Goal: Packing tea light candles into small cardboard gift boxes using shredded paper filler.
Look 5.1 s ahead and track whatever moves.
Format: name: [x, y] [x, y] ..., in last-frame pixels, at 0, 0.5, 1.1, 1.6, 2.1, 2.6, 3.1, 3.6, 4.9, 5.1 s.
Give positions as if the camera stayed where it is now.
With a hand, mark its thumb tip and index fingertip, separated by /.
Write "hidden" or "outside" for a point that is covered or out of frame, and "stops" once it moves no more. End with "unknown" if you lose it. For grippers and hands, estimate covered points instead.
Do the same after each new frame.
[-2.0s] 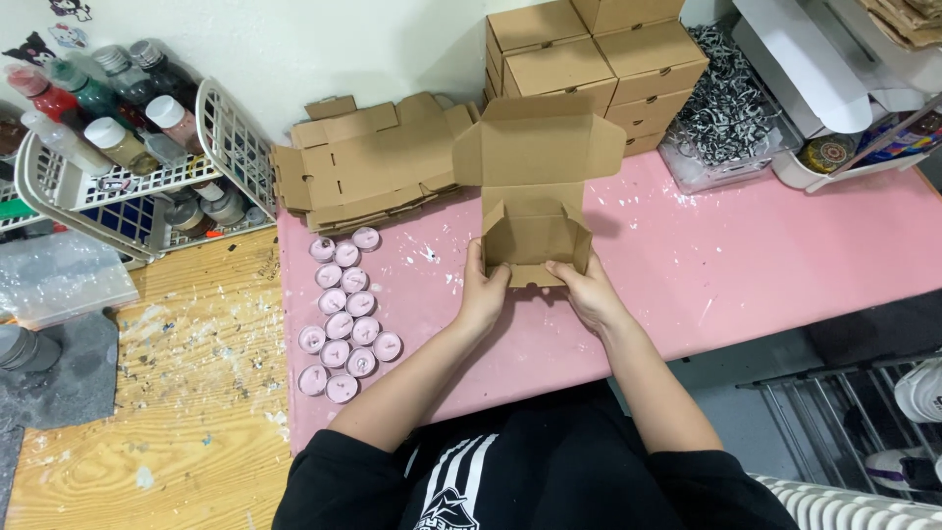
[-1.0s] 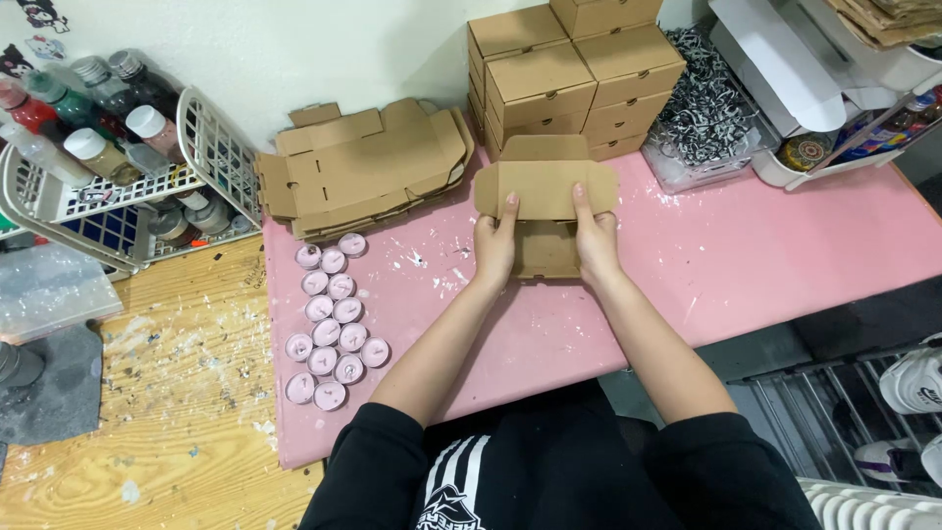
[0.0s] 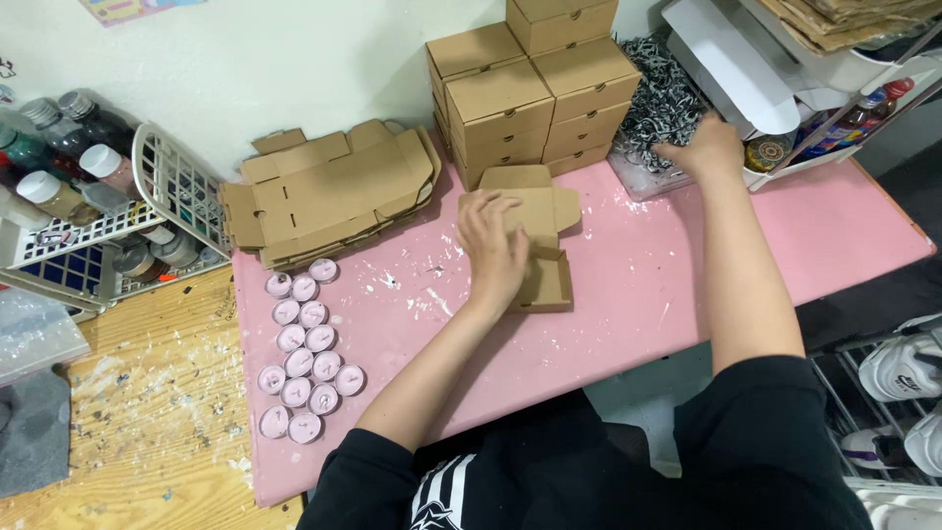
small brown cardboard gift box: [536, 265] [527, 285] stops
clump of black and white shredded paper: hidden hidden [653, 123] [626, 100] [550, 141] [520, 250] [528, 305] [529, 304] [534, 288] [534, 289]
left hand: [517, 226]/[509, 199] [621, 178]/[629, 146] [646, 129]/[641, 116] [626, 112]/[624, 90] [548, 147]/[546, 114] [501, 246]/[501, 236] [509, 308]/[524, 262] [505, 310]/[508, 289] [537, 316]/[524, 315] [538, 315]/[526, 314]
right hand: [657, 147]/[703, 117] [674, 124]/[673, 104] [661, 146]/[670, 126] [675, 149]/[668, 139] [610, 184]/[613, 110] [560, 258]/[553, 256] [545, 300]/[539, 278] [536, 297]/[532, 285] [647, 182]/[657, 162] [658, 175]/[649, 152]

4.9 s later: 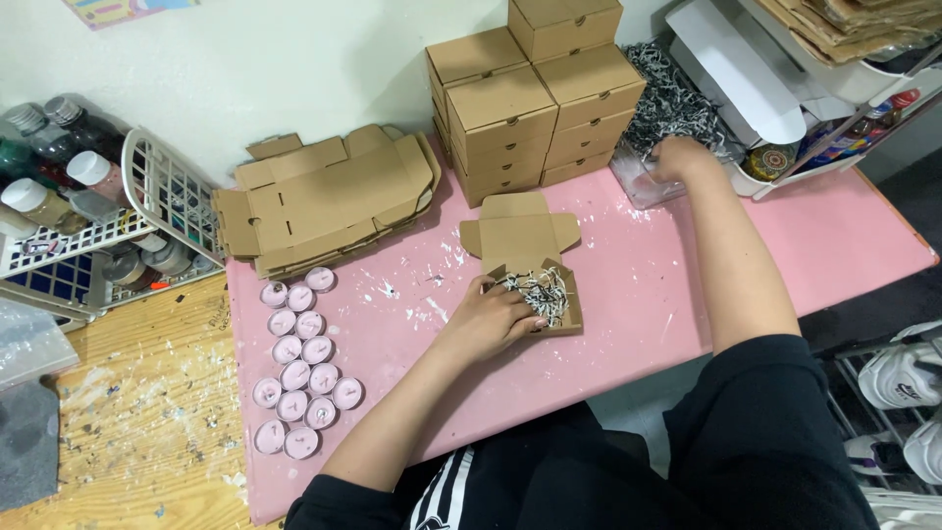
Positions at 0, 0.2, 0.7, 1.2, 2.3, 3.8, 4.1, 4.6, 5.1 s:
clump of black and white shredded paper: [537, 294] [538, 297] [541, 313] [545, 319] [501, 324] stops
small clear plastic bag: hidden hidden [654, 134] [658, 147] [504, 227] [478, 256] [478, 267] [473, 270] [474, 285]
left hand: [541, 323]/[528, 321] [542, 321]/[530, 320] [529, 302]/[527, 289] [529, 295]/[528, 276] [465, 239]/[469, 245] [476, 253]/[478, 251] [483, 262]/[484, 258] [476, 255]/[480, 253] [486, 270]/[488, 266]
right hand: [648, 186]/[658, 165] [659, 178]/[650, 155] [669, 138]/[677, 139] [660, 164]/[674, 128] [521, 243]/[518, 240] [504, 268]/[506, 240] [508, 272]/[516, 252] [506, 268]/[507, 236] [510, 269]/[515, 251]

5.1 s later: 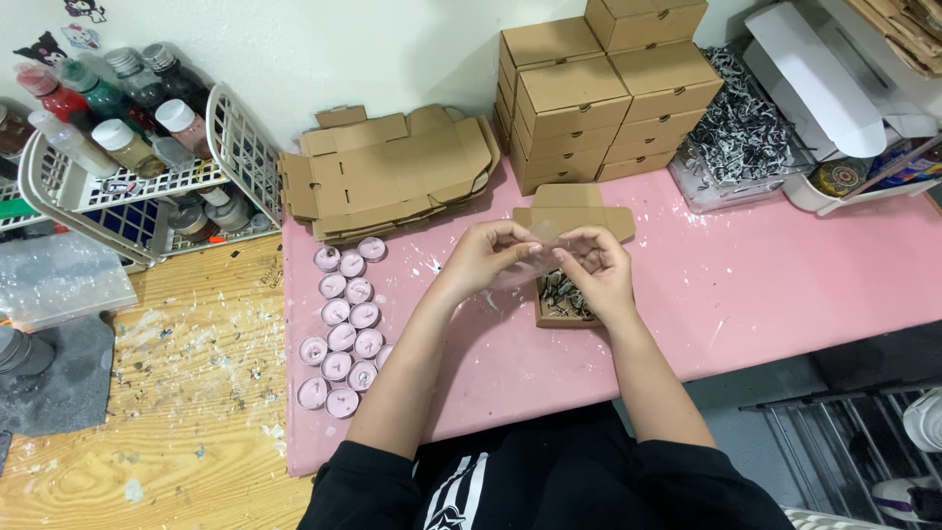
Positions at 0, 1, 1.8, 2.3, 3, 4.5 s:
small clear plastic bag: [521, 265] [508, 250] [435, 199] [462, 238] [495, 260] [575, 202]
pink tea light candle: [383, 358] hidden [400, 346] [503, 197] [499, 238] [582, 217]
left hand: [536, 251]/[537, 248] [510, 233]/[500, 218] [429, 196]/[415, 184] [463, 234]/[455, 223] [493, 232]/[490, 221] [550, 218]/[548, 189]
right hand: [559, 254]/[565, 236] [533, 270]/[537, 245] [408, 369]/[399, 332] [513, 215]/[507, 166] [525, 237]/[506, 215] [607, 204]/[605, 193]

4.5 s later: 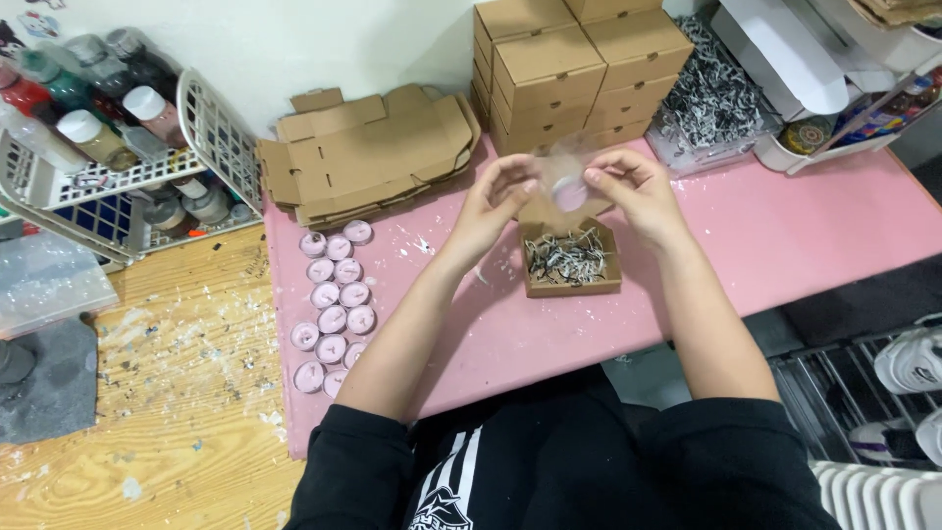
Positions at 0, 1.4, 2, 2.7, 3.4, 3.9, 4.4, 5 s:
small brown cardboard gift box: [570, 247] [572, 247] [546, 231] [539, 233] [535, 232] [538, 219] [521, 15] outside
clump of black and white shredded paper: [567, 256] [567, 256] [539, 232] hidden hidden hidden hidden hidden
small clear plastic bag: [561, 177] [569, 267] [540, 240] hidden hidden hidden hidden hidden
pink tea light candle: [568, 191] [578, 271] [546, 244] hidden hidden hidden hidden hidden
left hand: [537, 194]/[533, 166] [550, 307]/[531, 230] [524, 270]/[488, 204] [524, 265]/[484, 213] [519, 257]/[502, 229] [523, 265]/[508, 208] [507, 75]/[468, 7] [505, 34]/outside
right hand: [593, 176]/[590, 166] [603, 240]/[598, 240] [576, 230]/[587, 194] [570, 235]/[573, 205] [554, 264]/[558, 223] [566, 253]/[563, 212] [640, 28]/outside [607, 21]/outside

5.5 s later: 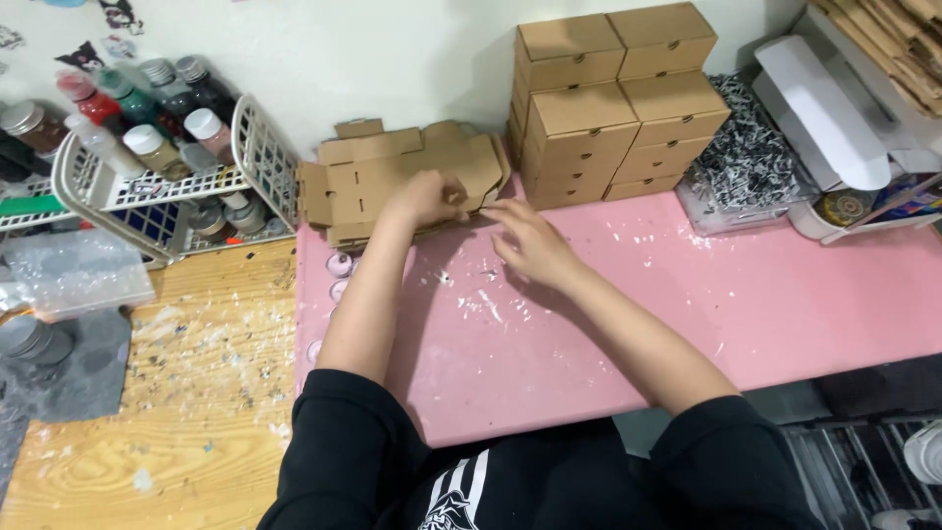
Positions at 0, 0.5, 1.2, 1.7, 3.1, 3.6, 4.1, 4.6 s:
small brown cardboard gift box: [397, 177] [399, 174] [518, 219] [595, 260] [576, 287] [553, 256] stops
left hand: [464, 220]/[462, 199] [444, 150]/[443, 147] [569, 281]/[582, 262] [520, 313]/[508, 236] [519, 404]/[528, 257] [526, 305]/[522, 261] [519, 283]/[514, 259] [530, 274]/[514, 242]
right hand: [495, 235]/[483, 215] [478, 257]/[482, 216] [541, 260]/[540, 241] [645, 237]/[655, 201] [610, 330]/[612, 237] [639, 306]/[605, 228] [567, 282]/[566, 269] [566, 277]/[591, 239]

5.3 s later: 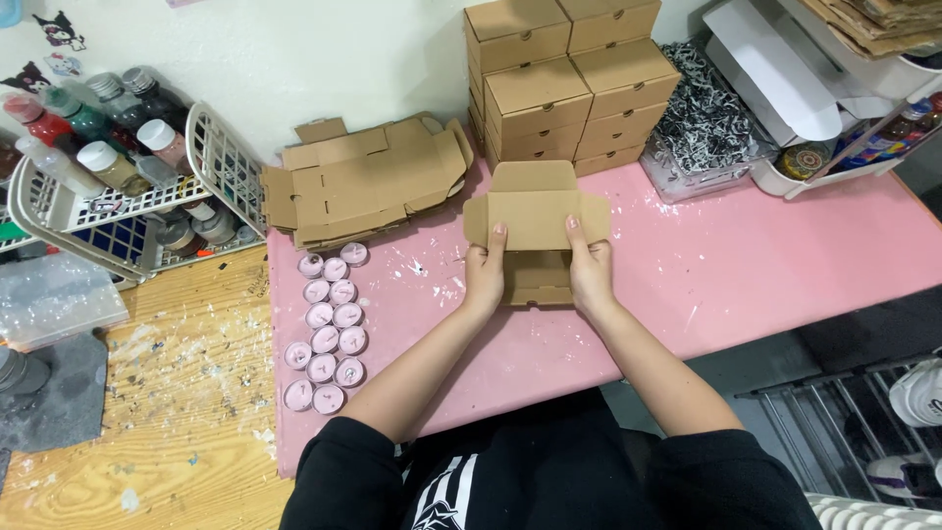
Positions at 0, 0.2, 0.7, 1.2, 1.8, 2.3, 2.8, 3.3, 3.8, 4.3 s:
small brown cardboard gift box: [536, 256] [547, 262] [562, 263] [565, 272] stops
clump of black and white shredded paper: hidden hidden hidden hidden [701, 129] [694, 126] [612, 99] [574, 193] [561, 253] [570, 280]
left hand: [501, 228]/[513, 231] [517, 229]/[512, 216] [527, 234]/[488, 209] [641, 197]/[646, 171] [691, 132]/[684, 118] [689, 117]/[693, 115] [596, 98]/[606, 97] [561, 182]/[574, 181] [540, 272]/[550, 246] [562, 297]/[564, 264]
right hand: [572, 221]/[560, 216] [577, 225]/[576, 215] [637, 213]/[686, 196] [704, 159]/[709, 143] [685, 160]/[717, 92] [682, 152]/[676, 142] [700, 163]/[726, 124] [582, 242]/[570, 237] [573, 268]/[575, 246] [590, 228]/[596, 214]

